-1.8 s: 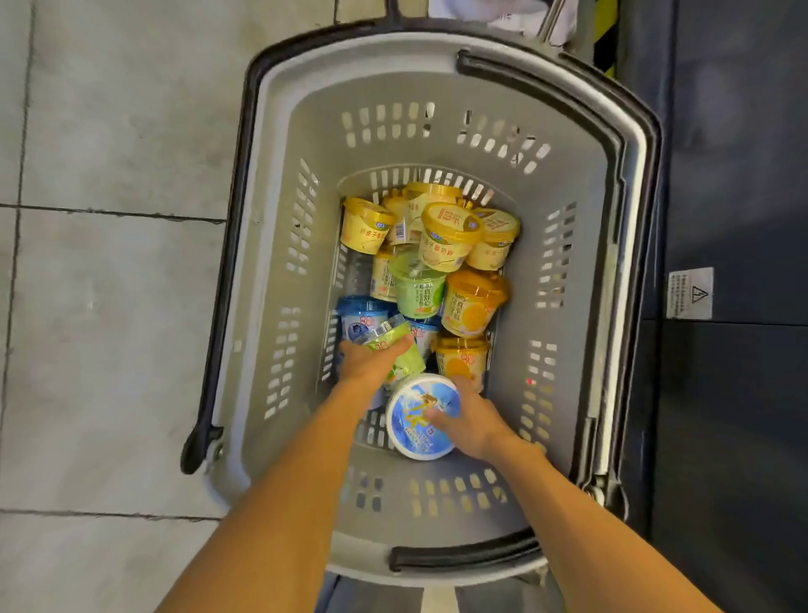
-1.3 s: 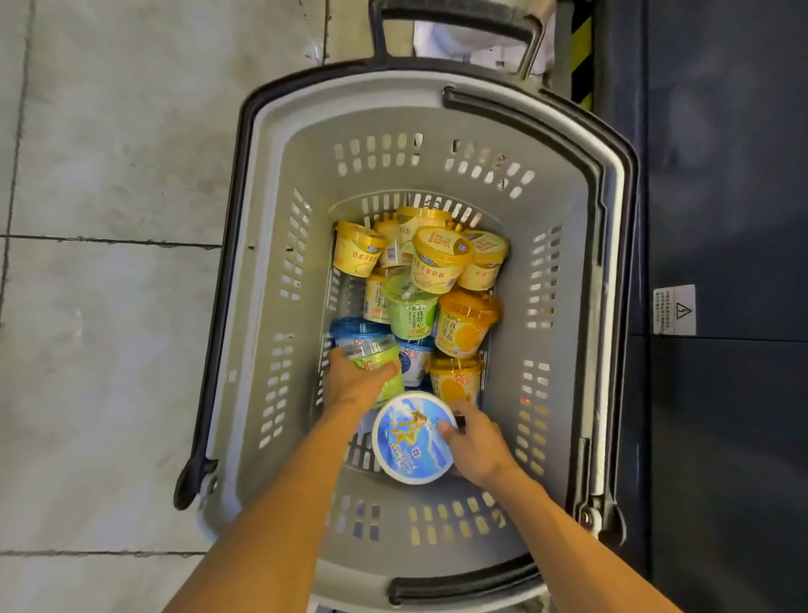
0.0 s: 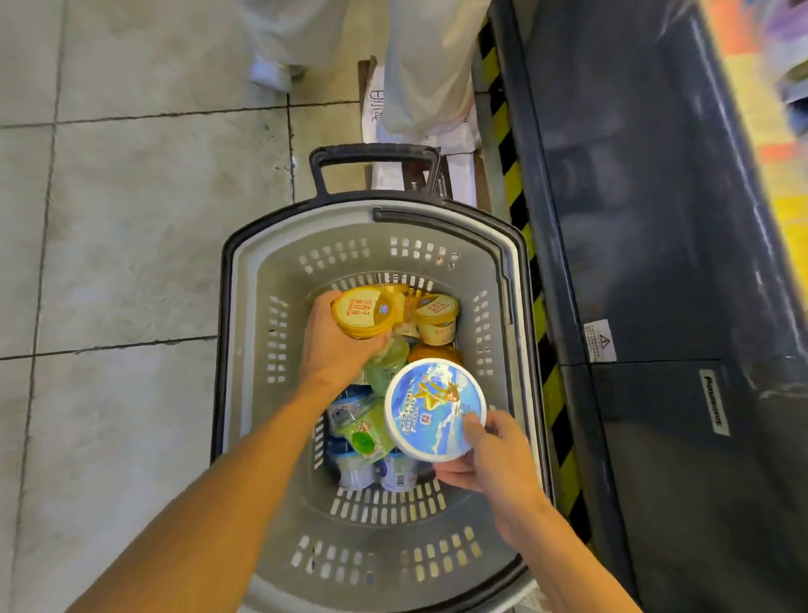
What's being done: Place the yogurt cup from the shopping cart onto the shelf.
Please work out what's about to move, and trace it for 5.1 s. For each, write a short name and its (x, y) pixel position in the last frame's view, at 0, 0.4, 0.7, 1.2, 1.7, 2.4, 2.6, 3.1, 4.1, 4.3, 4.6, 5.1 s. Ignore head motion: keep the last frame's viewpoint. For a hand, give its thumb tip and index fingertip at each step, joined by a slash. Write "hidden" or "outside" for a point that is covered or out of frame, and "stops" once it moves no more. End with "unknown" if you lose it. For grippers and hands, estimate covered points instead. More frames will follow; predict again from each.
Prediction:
white yogurt tub with blue lid: (434, 409) (567, 383) hidden hidden hidden hidden hidden hidden hidden hidden hidden hidden
small yellow yogurt cup: (364, 313) (345, 241) hidden hidden hidden hidden hidden hidden hidden hidden hidden hidden
left hand: (392, 336)/(348, 297) (404, 296)/(320, 191) unknown
right hand: (466, 414)/(462, 421) (629, 390)/(610, 404) unknown

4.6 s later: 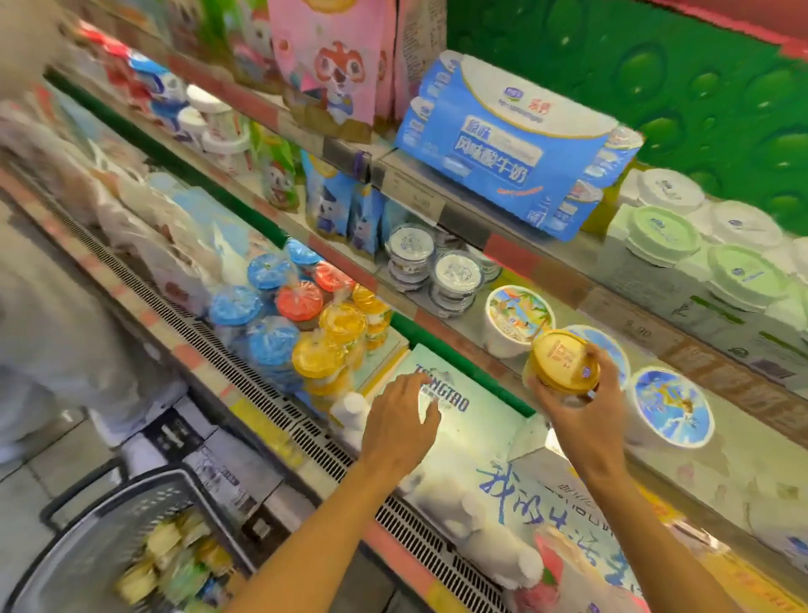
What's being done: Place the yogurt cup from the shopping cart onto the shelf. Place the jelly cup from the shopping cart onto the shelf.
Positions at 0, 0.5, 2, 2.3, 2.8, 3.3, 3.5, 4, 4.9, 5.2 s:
gray shopping basket: (145, 556) (145, 556) (169, 610) (173, 610) outside outside outside outside hidden hidden
small yellow yogurt cup: (564, 367) (239, 514) outside stops
left hand: (433, 403)/(430, 382) outside/(125, 612) outside outside outside unknown
right hand: (528, 380)/(578, 348) (220, 564)/(244, 484) (183, 538)/(202, 506) (193, 535)/(214, 506) (104, 538)/(129, 474) outside outside unknown

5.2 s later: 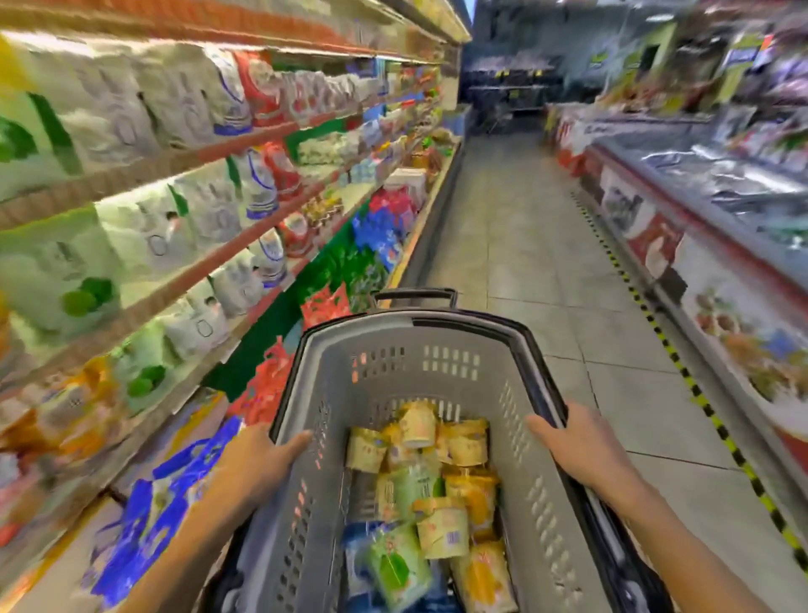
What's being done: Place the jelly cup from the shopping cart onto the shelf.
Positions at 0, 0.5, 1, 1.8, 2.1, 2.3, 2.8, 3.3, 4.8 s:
gray shopping basket: (423, 480) (468, 348) (471, 268) (474, 213) (468, 210) (460, 212) (451, 238) (458, 283) (451, 330)
left hand: (313, 432)/(276, 461) (407, 291)/(388, 300) (428, 224)/(415, 233) (444, 187)/(440, 191) (440, 191)/(436, 197) (439, 197)/(435, 201) (455, 229)/(456, 238) (474, 278)/(479, 282) (468, 314)/(467, 321)
right hand: (524, 415)/(542, 420) (530, 290)/(541, 297) (513, 224)/(522, 230) (499, 181)/(503, 184) (485, 176)/(489, 177) (474, 180)/(478, 181) (449, 205)/(447, 206) (436, 253)/(431, 255) (446, 307)/(440, 310)

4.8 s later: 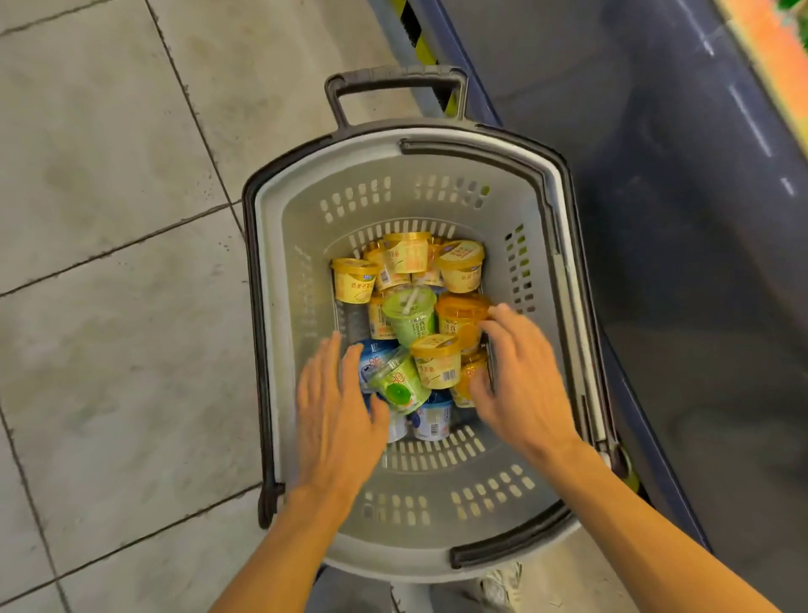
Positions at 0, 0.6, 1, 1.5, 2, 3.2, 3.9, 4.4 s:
small yellow yogurt cup: (437, 361) (439, 355) (474, 347) hidden hidden hidden hidden hidden
green jelly cup: (398, 380) (400, 375) (392, 365) hidden hidden hidden hidden hidden
left hand: (373, 392)/(350, 344) (428, 373)/(383, 374) (417, 368)/(368, 353) unknown
right hand: (479, 367)/(485, 319) (422, 370)/(453, 332) (449, 367)/(489, 321) unknown

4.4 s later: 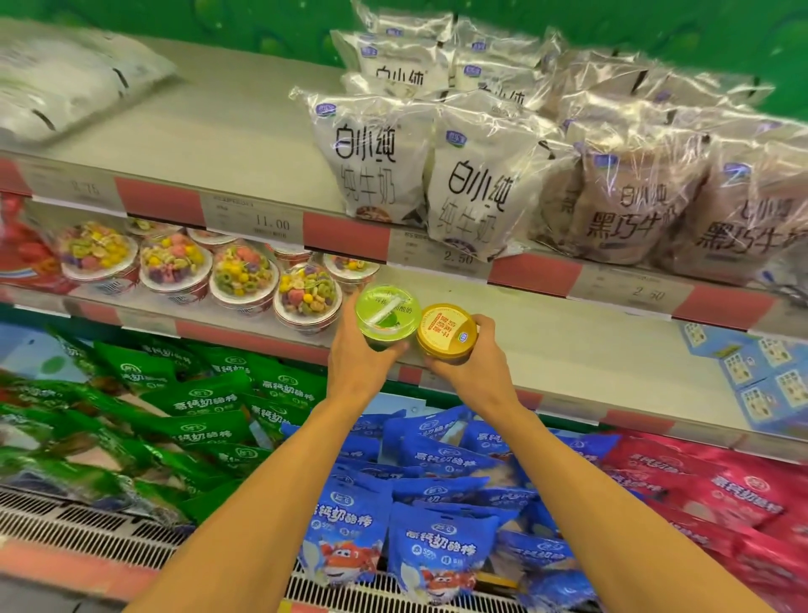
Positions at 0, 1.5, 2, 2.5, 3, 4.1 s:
small yellow yogurt cup: (447, 334) (439, 333) (374, 317) (372, 320) (376, 313) (376, 313)
green jelly cup: (386, 316) (439, 280) (443, 319) (435, 325) stops
left hand: (411, 343)/(368, 288) (460, 349)/(411, 329) (400, 338)/(348, 310) (381, 359)/(360, 334) (218, 491)/(190, 460) outside
right hand: (422, 359)/(465, 315) (430, 291)/(432, 295) (415, 334)/(450, 292) (412, 331)/(455, 288) (341, 446)/(354, 392) outside

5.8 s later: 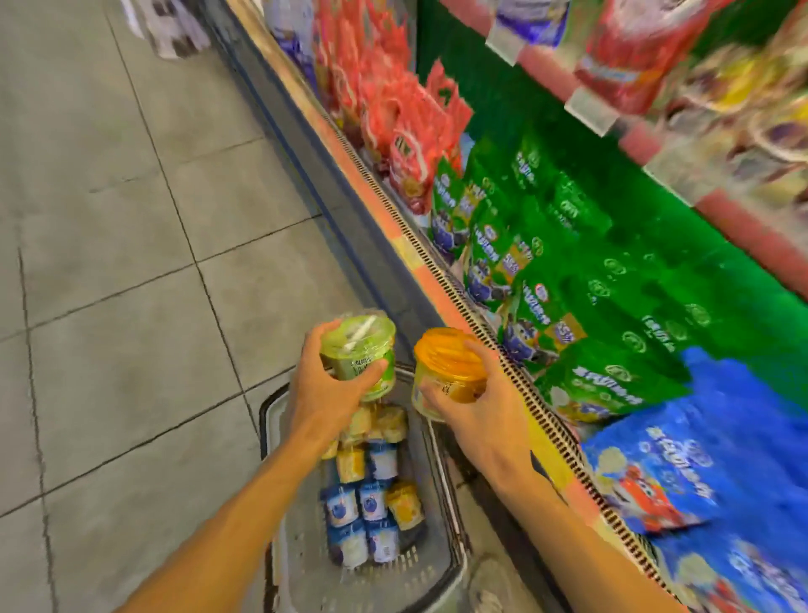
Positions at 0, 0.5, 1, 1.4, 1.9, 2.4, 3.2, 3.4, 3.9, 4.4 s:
green jelly cup: (359, 353) outside outside outside outside outside outside outside outside outside
orange jelly cup: (449, 369) outside outside outside outside outside outside outside outside outside
left hand: (384, 366)/(347, 326) outside/(789, 182) outside outside outside outside outside outside outside outside
right hand: (421, 386)/(457, 344) outside outside outside outside outside outside outside outside outside

